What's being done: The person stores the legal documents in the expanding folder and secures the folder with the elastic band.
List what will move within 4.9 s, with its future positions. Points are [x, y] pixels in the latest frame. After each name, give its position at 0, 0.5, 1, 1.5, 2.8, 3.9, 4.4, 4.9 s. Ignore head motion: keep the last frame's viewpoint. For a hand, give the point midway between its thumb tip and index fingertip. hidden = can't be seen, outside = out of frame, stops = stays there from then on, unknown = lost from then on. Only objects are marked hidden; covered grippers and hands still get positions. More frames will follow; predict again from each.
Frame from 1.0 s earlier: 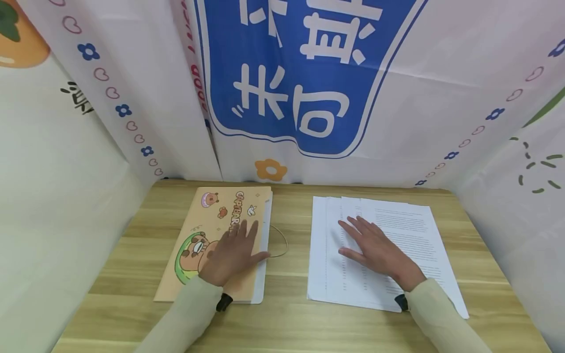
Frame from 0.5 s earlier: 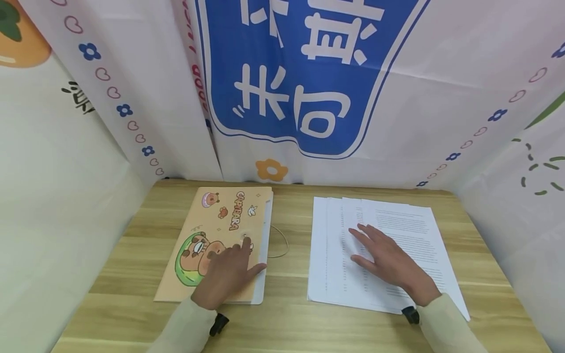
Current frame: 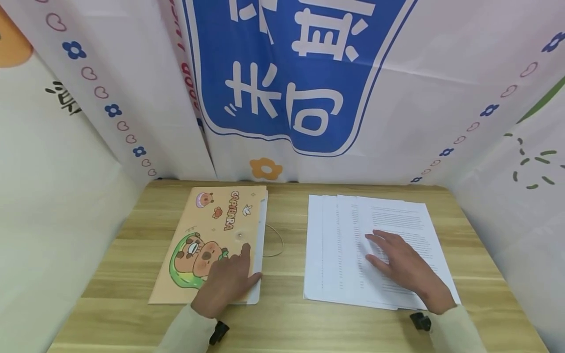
sheaf of white printed documents: [402, 249] [402, 249] [402, 249] [402, 249] [405, 250] [398, 250] [392, 249] [381, 251]
left hand: [247, 263] [242, 264] [239, 259] [236, 254] [223, 242] [221, 242] [216, 240] [206, 237]
right hand: [360, 247] [370, 248] [393, 249] [416, 255] [423, 247] [428, 250] [418, 252] [410, 249]

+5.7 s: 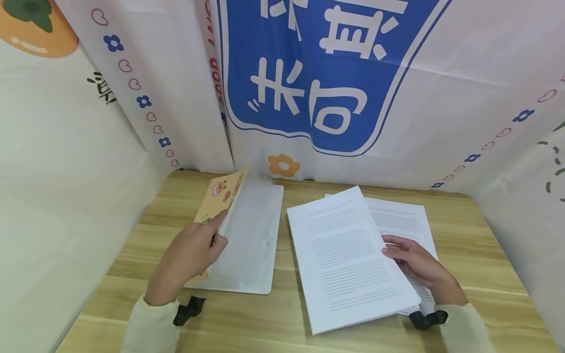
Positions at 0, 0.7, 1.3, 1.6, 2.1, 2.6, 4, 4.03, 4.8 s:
sheaf of white printed documents: [343, 257] [327, 262] [321, 259] [315, 252] [307, 238] [302, 233] [292, 229] [293, 229] [299, 230]
right hand: [370, 246] [349, 245] [343, 241] [338, 237] [334, 227] [328, 222] [318, 224] [318, 224] [324, 229]

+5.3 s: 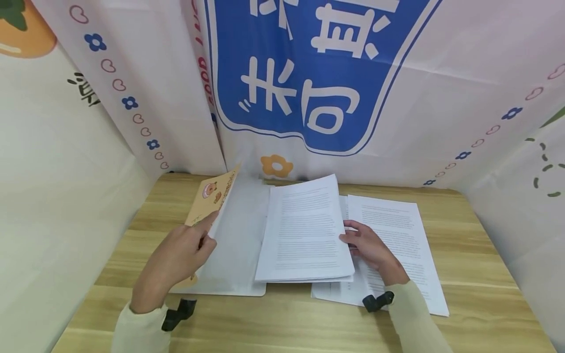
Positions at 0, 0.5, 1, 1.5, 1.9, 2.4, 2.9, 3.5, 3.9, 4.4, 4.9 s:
sheaf of white printed documents: [304, 231] [302, 230] [306, 231] [308, 234] [306, 231] [302, 242] [293, 231] [294, 226] [295, 232] stops
right hand: [331, 228] [330, 226] [333, 223] [334, 219] [332, 214] [324, 220] [318, 214] [316, 209] stops

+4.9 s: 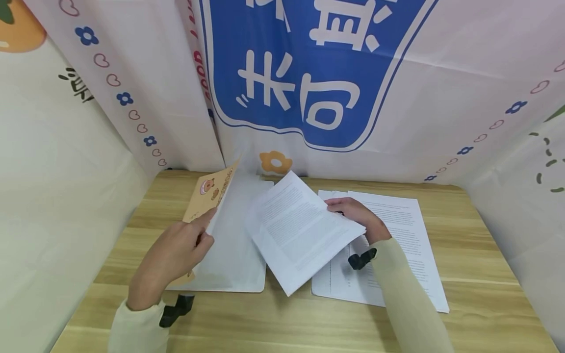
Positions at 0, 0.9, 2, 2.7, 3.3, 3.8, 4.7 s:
sheaf of white printed documents: [298, 229] [285, 224] [280, 226] [272, 230] [264, 231] [256, 230] [245, 231]
right hand: [318, 205] [307, 212] [305, 221] [294, 227] [287, 227] [279, 227] [265, 228]

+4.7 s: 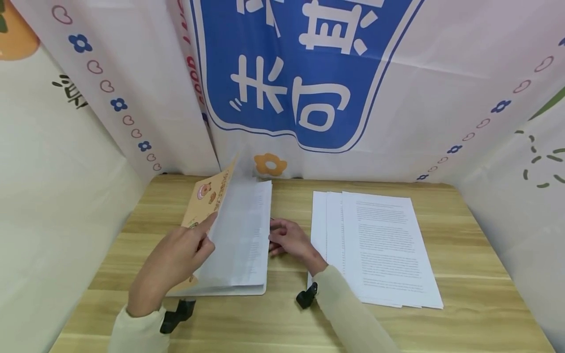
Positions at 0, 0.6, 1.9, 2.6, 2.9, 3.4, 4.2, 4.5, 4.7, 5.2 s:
right hand: [260, 230] [258, 230] [253, 230] [289, 228] [333, 229] [388, 241] [403, 253] [403, 252] [405, 251] [408, 246]

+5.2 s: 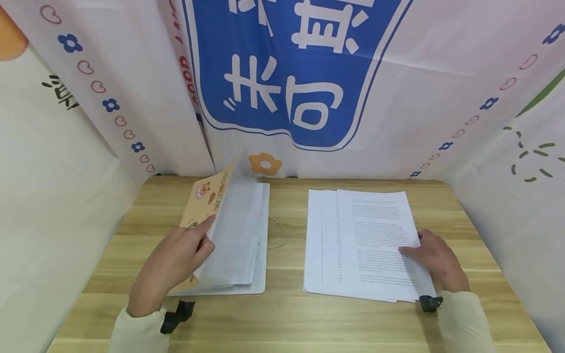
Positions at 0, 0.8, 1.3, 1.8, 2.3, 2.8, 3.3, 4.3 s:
sheaf of white printed documents: [380, 240] [378, 242] [380, 237] [379, 231] [359, 235] [339, 239] [325, 246] [296, 237]
right hand: [402, 242] [408, 244] [410, 243] [407, 238] [386, 236] [366, 233] [350, 234] [320, 223]

